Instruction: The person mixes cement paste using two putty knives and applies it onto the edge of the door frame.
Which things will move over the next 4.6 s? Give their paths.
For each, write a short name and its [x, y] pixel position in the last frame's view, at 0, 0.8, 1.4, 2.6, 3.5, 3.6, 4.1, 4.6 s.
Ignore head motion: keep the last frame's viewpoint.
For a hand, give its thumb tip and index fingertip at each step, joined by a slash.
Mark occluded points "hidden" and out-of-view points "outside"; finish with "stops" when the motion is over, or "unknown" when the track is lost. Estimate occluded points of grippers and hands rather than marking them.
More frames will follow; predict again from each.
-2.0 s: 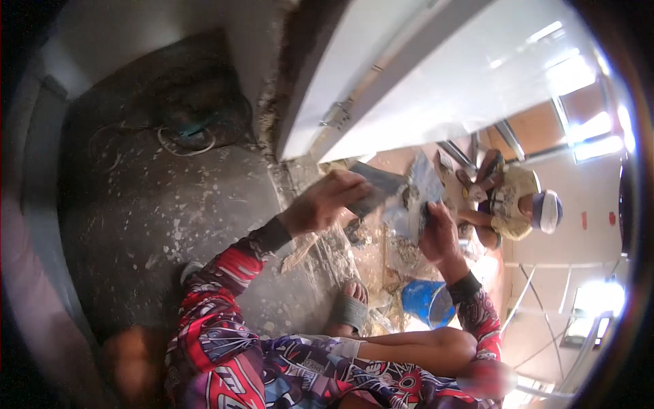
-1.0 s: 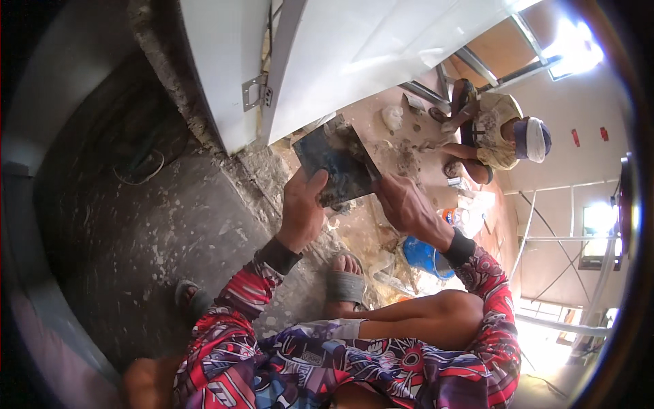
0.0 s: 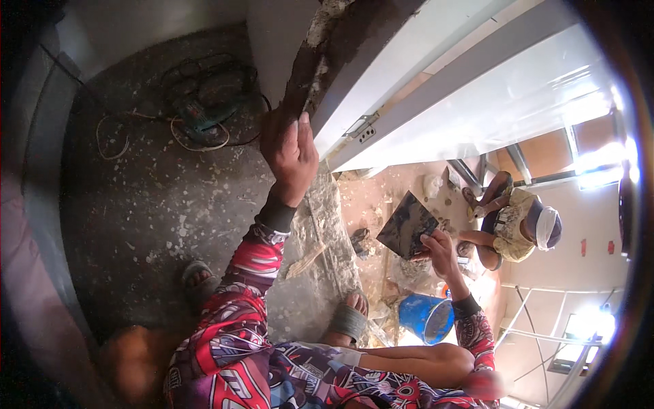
blue steel putty knife: [300, 84] [330, 95] [328, 68] [396, 213] [380, 197] [386, 209] [372, 186] [288, 128]
cement-smeared steel putty knife: [408, 226] [407, 224] [407, 223] [418, 193] [443, 208] [438, 207] [410, 236] [404, 228]
left hand: [302, 119]/[299, 102] [327, 133]/[331, 122] [330, 94]/[330, 94] [355, 215]/[395, 206] [368, 210]/[375, 203] [376, 224]/[383, 218] [359, 197]/[365, 191] [284, 147]/[283, 136]
right hand: [424, 234]/[416, 234] [424, 234]/[417, 233] [424, 236]/[416, 231] [423, 216]/[408, 207] [456, 226]/[449, 220] [448, 225]/[441, 221] [421, 248]/[426, 249] [420, 236]/[412, 235]

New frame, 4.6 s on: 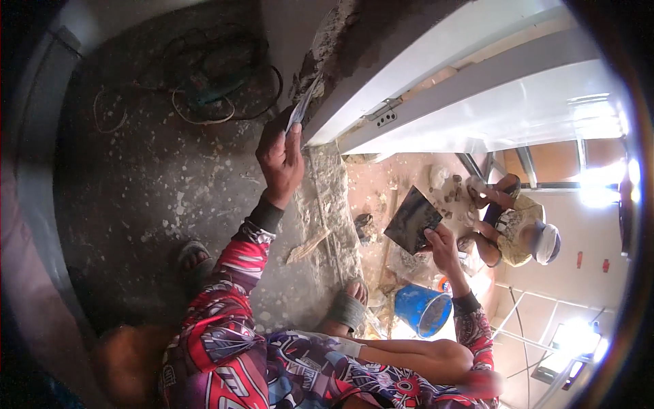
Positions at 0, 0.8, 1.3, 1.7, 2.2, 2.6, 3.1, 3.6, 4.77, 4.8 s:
blue steel putty knife: [304, 104] [338, 96] [334, 86] [335, 115] [404, 212] [399, 209] [363, 188] [388, 195] [408, 232] [408, 231]
cement-smeared steel putty knife: [413, 220] [414, 223] [415, 222] [415, 222] [400, 242] [422, 230] [426, 211] [448, 241] [390, 287] [392, 287]
left hand: [298, 125]/[297, 113] [330, 130]/[331, 118] [328, 105]/[323, 122] [322, 135]/[325, 121] [367, 219]/[399, 212] [361, 219]/[394, 210] [352, 199]/[359, 193] [376, 193]/[382, 190] [409, 224]/[413, 227] [410, 223]/[413, 227]
right hand: [428, 230]/[420, 227] [428, 232]/[422, 231] [430, 233]/[422, 227] [429, 233]/[423, 230] [420, 227]/[406, 221] [433, 228]/[419, 214] [448, 226]/[440, 207] [464, 253]/[459, 245] [393, 296]/[391, 292] [395, 295]/[392, 291]

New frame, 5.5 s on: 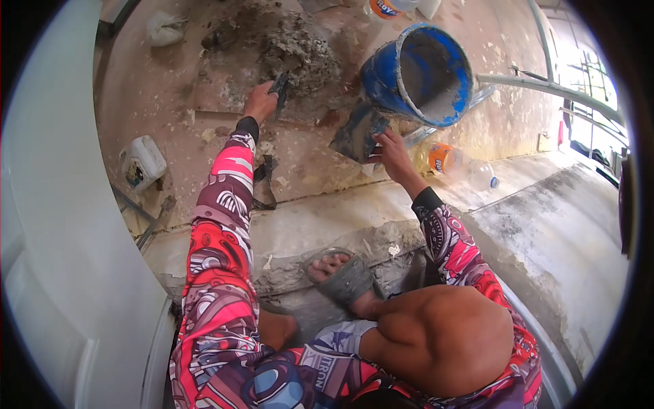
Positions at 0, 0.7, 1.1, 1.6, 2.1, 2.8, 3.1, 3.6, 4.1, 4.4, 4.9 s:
blue steel putty knife: [280, 92] [294, 97] [278, 73] [299, 98] [259, 137] [219, 108] [293, 99] [261, 140] [212, 139] [222, 143] [190, 245]
cement-smeared steel putty knife: [360, 132] [364, 130] [329, 101] [350, 94] [366, 71] [335, 116] [326, 113] [316, 89] [275, 125] [267, 131] [244, 147]
left hand: [276, 95]/[274, 84] [288, 93]/[291, 85] [260, 90]/[270, 67] [257, 117]/[289, 92] [250, 147]/[255, 137] [210, 149]/[208, 129] [248, 148]/[259, 113] [231, 179]/[237, 139] [171, 152]/[185, 128] [203, 150]/[212, 135] [205, 261]/[185, 239]
right hand: [376, 136]/[368, 132] [380, 134]/[372, 130] [355, 103]/[344, 93] [372, 107]/[360, 90] [378, 96]/[365, 85] [350, 141]/[342, 121] [353, 120]/[340, 108] [349, 96]/[340, 88] [307, 114]/[292, 106] [299, 121]/[277, 111] [280, 131]/[254, 118]

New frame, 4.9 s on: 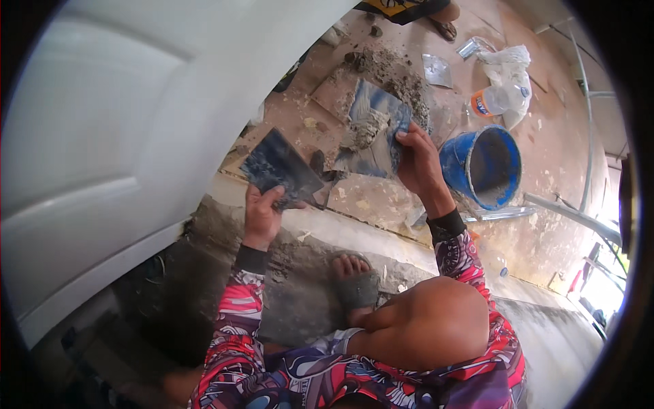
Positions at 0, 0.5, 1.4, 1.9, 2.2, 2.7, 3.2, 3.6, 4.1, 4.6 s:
blue steel putty knife: [280, 170] [233, 247] [222, 273] [111, 309] [77, 317] [55, 319] [45, 298] [62, 320] [43, 315] [48, 328]
cement-smeared steel putty knife: [373, 131] [303, 185] [283, 179] [209, 219] [135, 308] [144, 359] [145, 349] [144, 336] [149, 332] [146, 318]
left hand: [282, 188]/[278, 164] [206, 254]/[226, 242] [214, 281]/[216, 257] [127, 318]/[114, 311] [96, 321]/[86, 324] [70, 314]/[56, 329] [65, 297]/[49, 305] [68, 318]/[62, 323] [61, 316]/[52, 319] [63, 331]/[69, 329]
right hand: [400, 136]/[390, 119] [327, 177]/[316, 170] [301, 180]/[289, 169] [217, 240]/[201, 195] [133, 353]/[122, 283] [151, 400]/[131, 347] [149, 393]/[131, 331] [143, 383]/[127, 320] [158, 388]/[130, 312] [158, 374]/[132, 300]

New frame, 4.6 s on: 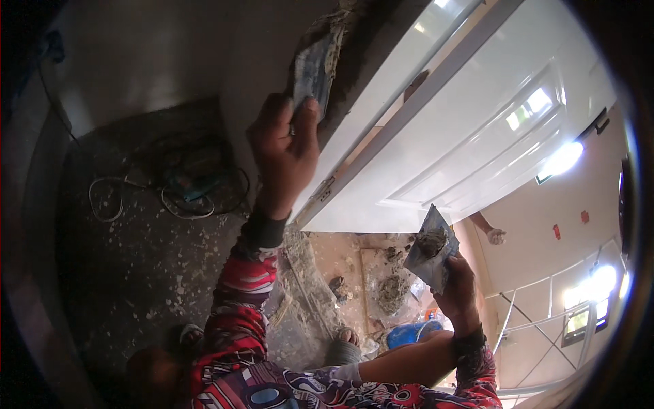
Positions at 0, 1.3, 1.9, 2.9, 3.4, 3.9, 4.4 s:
blue steel putty knife: [315, 72] [348, 151] [288, 192] [343, 251] [312, 193] [312, 89] [320, 97]
cement-smeared steel putty knife: [431, 247] [432, 245] [413, 242] [379, 259] [380, 261] [385, 257] [386, 260]
left hand: [310, 106]/[301, 116] [298, 145]/[337, 131] [283, 201]/[288, 187] [320, 257]/[341, 241] [303, 206]/[303, 211] [309, 125]/[306, 118] [318, 128]/[314, 136]
right hand: [451, 261]/[438, 240] [452, 255]/[437, 237] [436, 248]/[421, 236] [393, 266]/[389, 253] [395, 267]/[388, 251] [401, 266]/[392, 245] [401, 269]/[393, 248]

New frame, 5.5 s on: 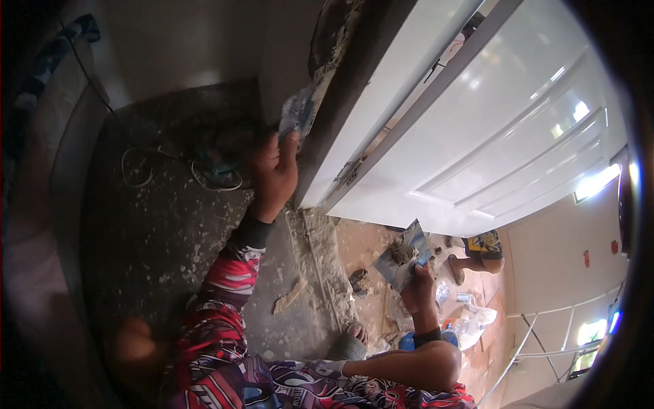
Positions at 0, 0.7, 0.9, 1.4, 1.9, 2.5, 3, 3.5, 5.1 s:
blue steel putty knife: [302, 108] [333, 121] [300, 135] [314, 134] [305, 136] [322, 175] [308, 149] [306, 181] [299, 164]
cement-smeared steel putty knife: [403, 256] [400, 255] [398, 253] [399, 256] [395, 255] [396, 256] [397, 257] [393, 255] [387, 260]
left hand: [296, 135]/[296, 135] [330, 157]/[331, 147] [298, 158]/[299, 154] [315, 155]/[315, 153] [307, 162]/[307, 157] [312, 191]/[314, 180] [302, 167]/[303, 168] [295, 200]/[295, 194] [295, 185]/[297, 182]
right hand: [417, 268]/[412, 244] [413, 267]/[408, 244] [412, 266]/[406, 244] [414, 266]/[408, 246] [409, 265]/[403, 248] [410, 266]/[405, 249] [411, 267]/[404, 252] [406, 263]/[400, 246] [400, 268]/[396, 252]

